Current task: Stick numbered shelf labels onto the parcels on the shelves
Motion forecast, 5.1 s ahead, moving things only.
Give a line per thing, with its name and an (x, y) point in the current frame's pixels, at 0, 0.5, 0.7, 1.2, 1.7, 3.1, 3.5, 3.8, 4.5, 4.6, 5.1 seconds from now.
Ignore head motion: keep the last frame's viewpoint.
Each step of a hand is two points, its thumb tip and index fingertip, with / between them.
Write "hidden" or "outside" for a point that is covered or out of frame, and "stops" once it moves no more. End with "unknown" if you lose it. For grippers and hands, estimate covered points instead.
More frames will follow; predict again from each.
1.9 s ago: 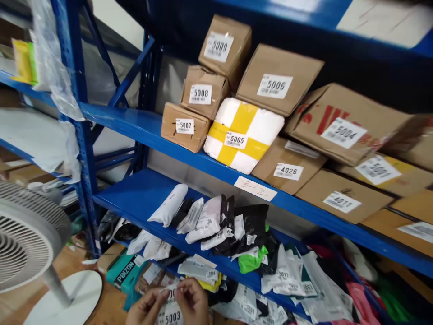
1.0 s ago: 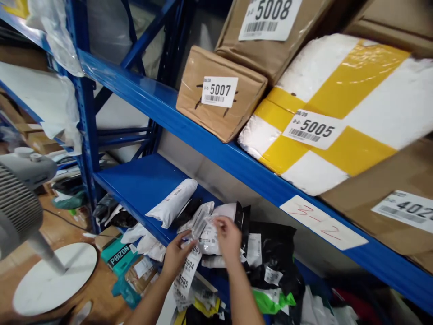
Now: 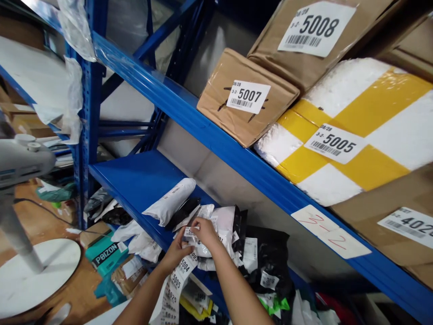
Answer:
strip of numbered labels: (177, 282) (179, 293) (174, 288) (181, 262) hidden (183, 248) (184, 250) (182, 260) (185, 247) (184, 250) (182, 251)
number label 5003: hidden hidden (184, 260) (182, 233) (189, 226) hidden hidden hidden hidden hidden hidden
number label 5004: (184, 266) (180, 273) (178, 277) (181, 247) hidden (185, 220) (183, 216) (184, 209) (184, 222) stops
number label 5005: (176, 283) (173, 292) (171, 297) (181, 265) hidden (186, 234) (184, 229) (184, 241) (187, 240) stops
number label 5025: (172, 299) (168, 308) (165, 313) (180, 280) hidden (183, 247) (183, 242) (182, 256) (187, 243) (185, 248) (183, 250)
number label 5026: hidden hidden hidden hidden hidden (182, 260) (183, 257) (181, 272) hidden hidden hidden
number label 5017: hidden hidden hidden hidden hidden (181, 271) (184, 267) (181, 281) hidden hidden hidden
left hand: (195, 243)/(187, 226) (187, 261)/(185, 238) (182, 250)/(184, 252) (180, 232)/(179, 243) unknown
right hand: (192, 228)/(191, 227) (196, 233)/(194, 230) (187, 246)/(186, 239) (186, 229)/(183, 231) (191, 221)/(190, 222) (191, 216)/(189, 218) (189, 210)/(187, 211) (188, 204)/(187, 205) (187, 219)/(185, 219) (188, 220)/(186, 220) (187, 221)/(187, 217)

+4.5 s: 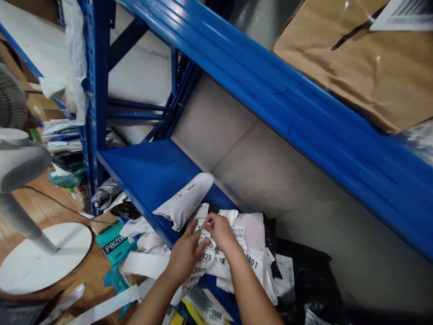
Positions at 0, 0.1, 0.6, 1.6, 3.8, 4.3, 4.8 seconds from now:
strip of numbered labels: (203, 262) (201, 265) (199, 266) (187, 261) hidden hidden (35, 322)
number label 5005: (204, 251) (205, 251) (206, 249) (189, 234) (179, 209) stops
number label 5025: (205, 257) (202, 262) (200, 264) (186, 259) (112, 204) hidden hidden
left hand: (206, 240)/(205, 244) (205, 240)/(204, 245) (204, 244)/(200, 253) (184, 231)/(183, 244) unknown
right hand: (205, 224)/(202, 225) (205, 225)/(203, 225) (205, 227)/(204, 222) (190, 234)/(188, 234) (119, 201)/(115, 201) (123, 199)/(123, 197) (79, 252)/(79, 246)

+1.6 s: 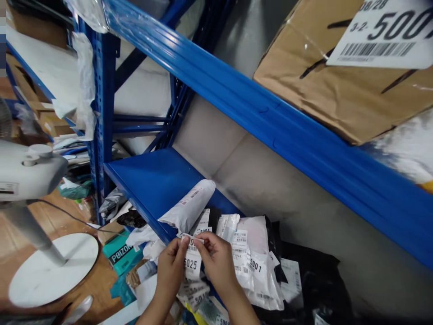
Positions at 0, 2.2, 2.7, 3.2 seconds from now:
strip of numbered labels: (192, 267) hidden hidden outside
number label 5005: (193, 240) (183, 215) stops
number label 5025: (191, 265) (118, 213) hidden hidden
right hand: (194, 240)/(192, 240) (125, 209)/(122, 210) (129, 208)/(129, 205) (89, 261)/(89, 255)

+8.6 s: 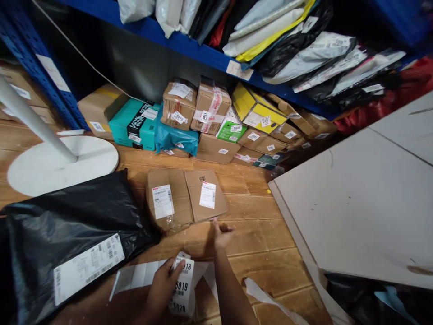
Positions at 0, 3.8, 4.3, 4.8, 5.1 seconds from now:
strip of numbered labels: (181, 287) (67, 321) outside outside outside
left hand: (185, 259)/(183, 269) outside outside unknown

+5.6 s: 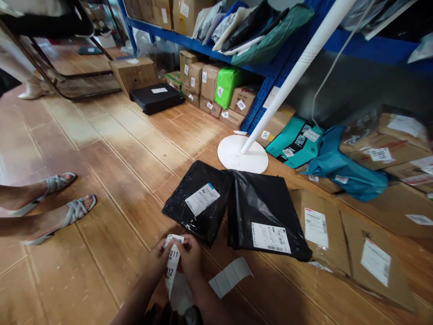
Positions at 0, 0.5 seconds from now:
strip of numbered labels: (173, 266) (162, 284)
number label 5010: (175, 240) (184, 233)
left hand: (174, 239)/(175, 243) (169, 261)/(161, 274)
right hand: (178, 242)/(179, 240) (186, 234)/(184, 238)

